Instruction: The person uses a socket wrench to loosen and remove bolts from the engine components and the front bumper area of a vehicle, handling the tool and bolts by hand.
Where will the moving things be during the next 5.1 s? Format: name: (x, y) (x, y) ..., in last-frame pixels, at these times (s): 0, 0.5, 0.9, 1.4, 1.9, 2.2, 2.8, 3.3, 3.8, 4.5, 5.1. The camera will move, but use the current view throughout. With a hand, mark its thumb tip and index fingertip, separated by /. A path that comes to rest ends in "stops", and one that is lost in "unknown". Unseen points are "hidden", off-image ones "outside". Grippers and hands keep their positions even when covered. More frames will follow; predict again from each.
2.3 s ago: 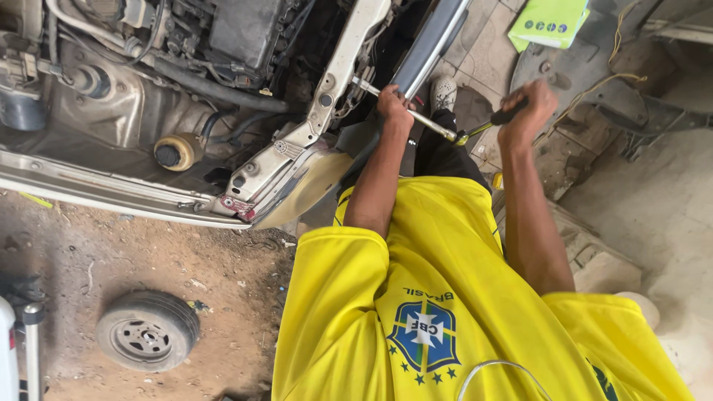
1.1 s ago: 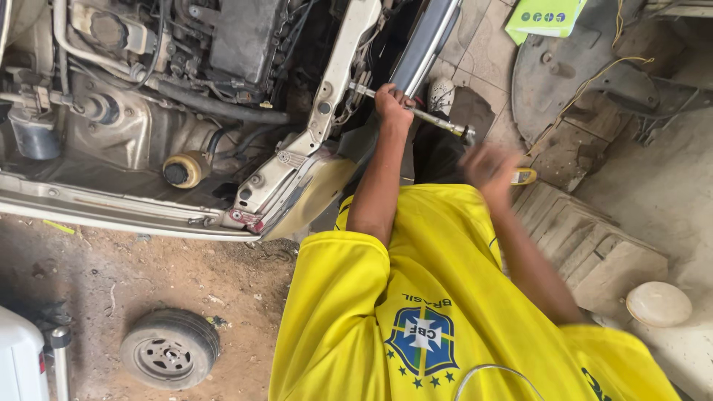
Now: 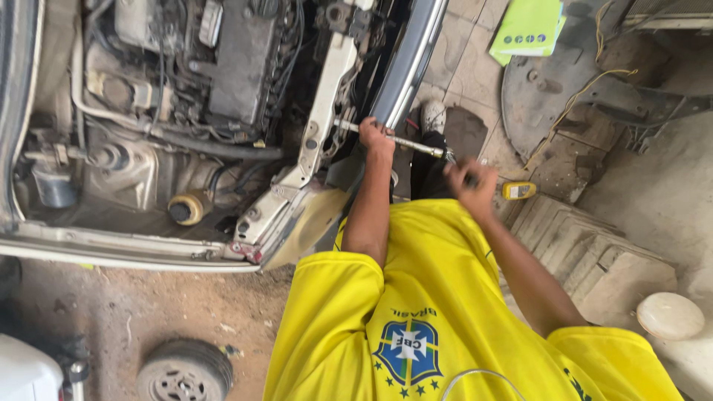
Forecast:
socket wrench with extension bar and black grip: (444, 155) (444, 149) (447, 149) (449, 144) (453, 149) (451, 145) (450, 150) (450, 152) (446, 162) (442, 181) (591, 128)
left hand: (373, 114)/(372, 126) (367, 109)/(368, 115) (372, 109)/(371, 118) (374, 113)/(373, 121) (379, 112)/(377, 121) (379, 110)/(377, 118) (376, 110)/(372, 121) (378, 111)/(374, 120) (379, 114)/(376, 123) (404, 111)/(395, 124) (406, 140)/(395, 133)
right hand: (452, 166)/(457, 178) (453, 109)/(459, 124) (452, 168)/(457, 181) (459, 110)/(466, 124) (481, 80)/(485, 86) (473, 103)/(481, 109) (479, 49)/(482, 56) (439, 194)/(447, 199) (483, 74)/(490, 77) (518, 128)/(523, 140) (622, 64)/(648, 65)

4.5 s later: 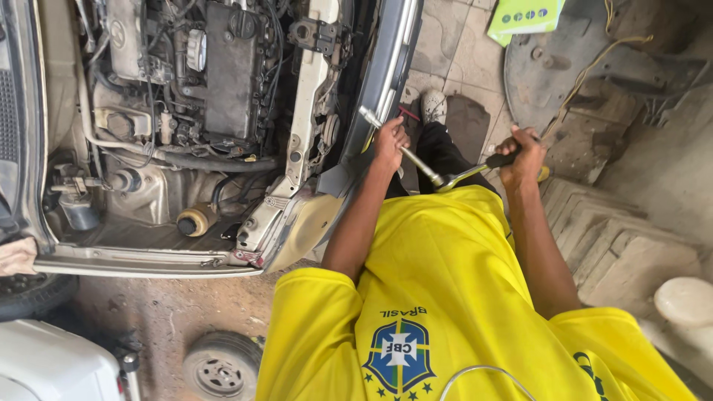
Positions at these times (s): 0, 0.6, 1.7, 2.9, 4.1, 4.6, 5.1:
socket wrench with extension bar and black grip: (442, 185) (591, 122) (558, 109) (475, 96) (428, 212) (433, 214) (477, 134)
left hand: (399, 116)/(391, 130) (405, 143)/(393, 137) (382, 142)/(379, 140) (373, 137)/(360, 138) (365, 213)/(360, 216) (355, 198)/(340, 200) (387, 130)/(362, 128)
right hand: (516, 126)/(522, 138) (620, 55)/(648, 54) (572, 35)/(593, 42) (461, 25)/(480, 17) (403, 194)/(413, 194) (424, 191)/(436, 194) (493, 90)/(507, 96)

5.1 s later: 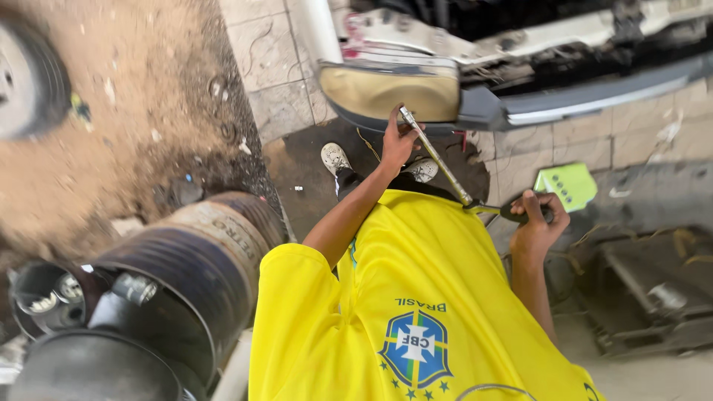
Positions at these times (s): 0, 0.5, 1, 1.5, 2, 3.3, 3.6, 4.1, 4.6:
socket wrench with extension bar and black grip: (469, 205) (503, 206) (491, 184) (487, 180) (482, 178) (476, 174) (478, 169) (464, 167) (476, 166)
left hand: (415, 130)/(403, 106) (463, 110)/(465, 111) (456, 85)/(463, 95) (456, 87)/(459, 98) (457, 86)/(458, 96) (460, 117)/(457, 118) (457, 114)/(449, 113) (457, 104)/(446, 105) (452, 108)/(445, 108)
right hand: (527, 193)/(529, 206) (573, 203)/(572, 218) (569, 166)/(569, 180) (567, 157)/(566, 171) (573, 156)/(573, 168) (517, 178)/(516, 190) (447, 176)/(449, 189) (560, 132)/(553, 139) (448, 171)/(446, 184)

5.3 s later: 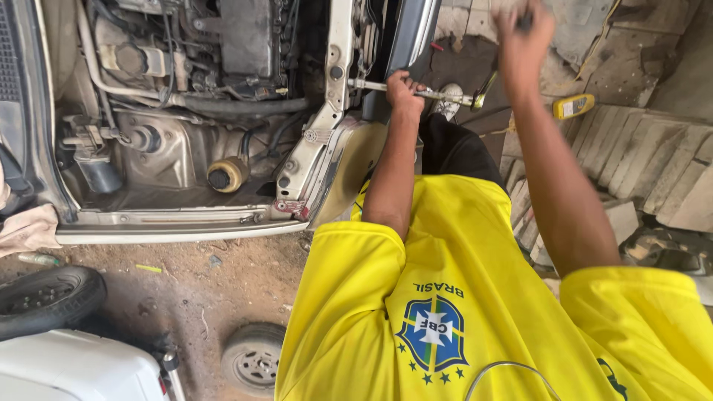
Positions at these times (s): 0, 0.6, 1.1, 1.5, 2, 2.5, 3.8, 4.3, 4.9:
right hand: (504, 10)/(516, 27) outside/(528, 5) (464, 167)/(463, 168) (521, 18)/(518, 31) (470, 152)/(475, 150) outside (482, 161)/(488, 152) (501, 5)/(507, 4) (509, 64)/(515, 51)

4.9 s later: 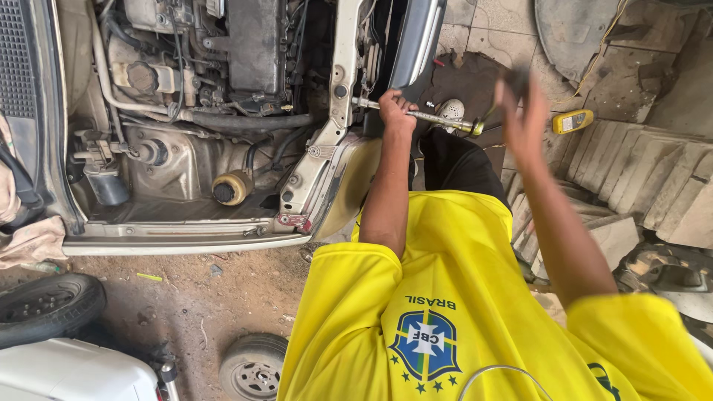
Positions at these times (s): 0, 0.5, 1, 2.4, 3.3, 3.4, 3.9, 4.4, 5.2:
socket wrench with extension bar and black grip: (475, 128) (471, 126) (467, 127) (452, 128) (455, 129) (458, 129) (461, 127) (469, 125) (469, 135)
left hand: (399, 89)/(392, 100) (396, 89)/(390, 101) (389, 90)/(384, 101) (375, 86)/(372, 94) (378, 86)/(374, 98) (381, 87)/(377, 99) (381, 90)/(379, 101) (389, 87)/(386, 99) (391, 93)/(387, 105)
right hand: (504, 91)/(510, 79) (479, 147)/(498, 132) (490, 32)/(499, 34) (450, 170)/(460, 151) (452, 173)/(466, 156) (456, 165)/(469, 145) (476, 49)/(491, 42) (488, 115)/(494, 98) (472, 164)/(483, 146)

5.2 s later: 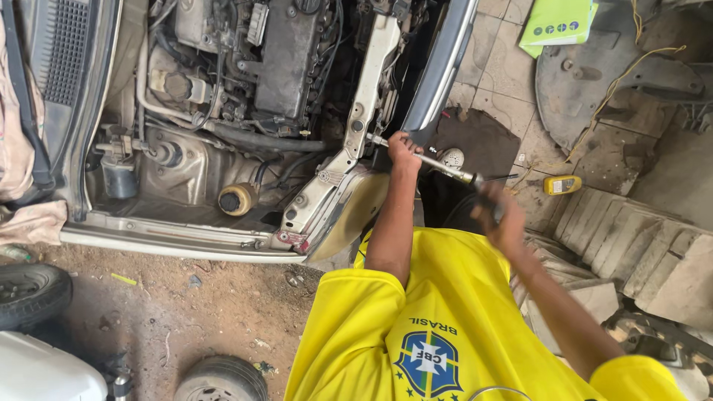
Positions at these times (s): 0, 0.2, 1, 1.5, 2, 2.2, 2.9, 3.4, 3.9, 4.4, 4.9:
socket wrench with extension bar and black grip: (475, 179) (474, 178) (478, 179) (483, 172) (481, 174) (482, 176) (480, 180) (493, 170) (509, 172) (501, 162) (506, 156)
left hand: (406, 131)/(401, 141) (406, 129)/(402, 139) (411, 129)/(406, 137) (411, 122)/(407, 130) (410, 125)/(406, 133) (411, 124)/(407, 133) (410, 128)/(406, 138) (418, 122)/(413, 133) (439, 112)/(438, 120) (427, 108)/(425, 117) (449, 104)/(446, 112)
right hand: (476, 206)/(488, 190) (506, 100)/(509, 100) (514, 114)/(522, 112) (477, 210)/(480, 201) (505, 94)/(518, 86) (508, 142)/(544, 127) (509, 100)/(527, 87) (483, 215)/(487, 212) (556, 142)/(575, 119) (538, 115)/(562, 85) (541, 94)/(565, 67)

